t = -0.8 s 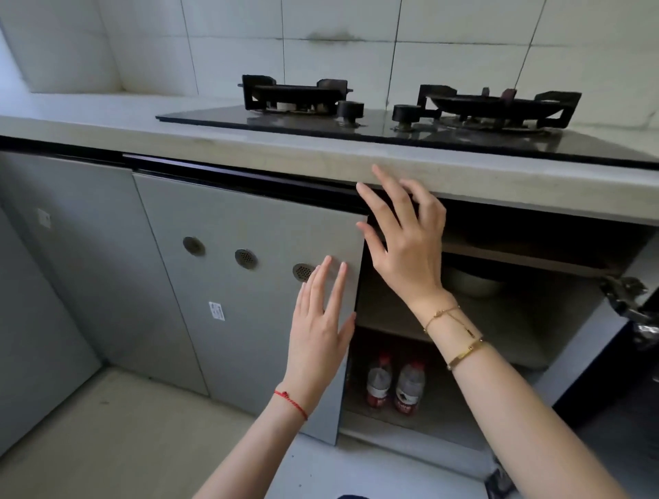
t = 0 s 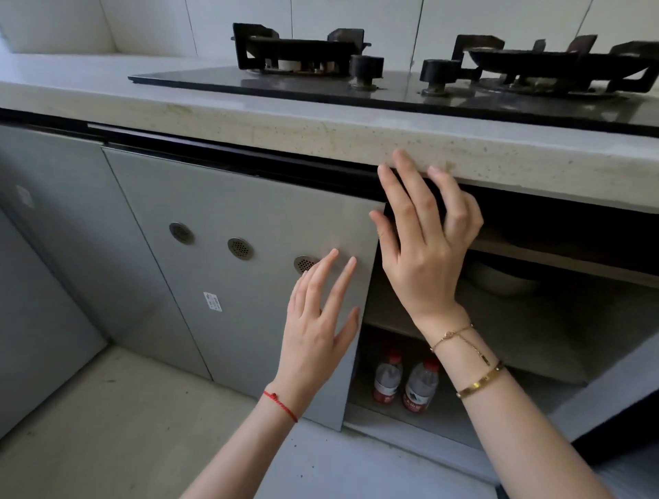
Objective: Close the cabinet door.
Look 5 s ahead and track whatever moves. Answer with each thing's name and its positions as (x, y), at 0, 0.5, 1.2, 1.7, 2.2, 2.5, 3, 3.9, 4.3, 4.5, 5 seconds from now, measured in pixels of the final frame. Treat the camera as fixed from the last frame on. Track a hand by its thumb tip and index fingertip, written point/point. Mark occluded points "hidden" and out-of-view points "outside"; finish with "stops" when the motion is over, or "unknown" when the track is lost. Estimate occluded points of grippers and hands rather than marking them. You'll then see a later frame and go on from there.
gray cabinet door with black trim and round vents: (630, 463) (630, 463) (630, 463) (630, 463) outside outside outside (517, 397) (518, 375) (515, 367) (518, 358)
left hand: (351, 303)/(346, 262) (348, 309)/(344, 260) outside/(548, 423) unknown
right hand: (383, 205)/(395, 166) (390, 223)/(408, 178) outside unknown

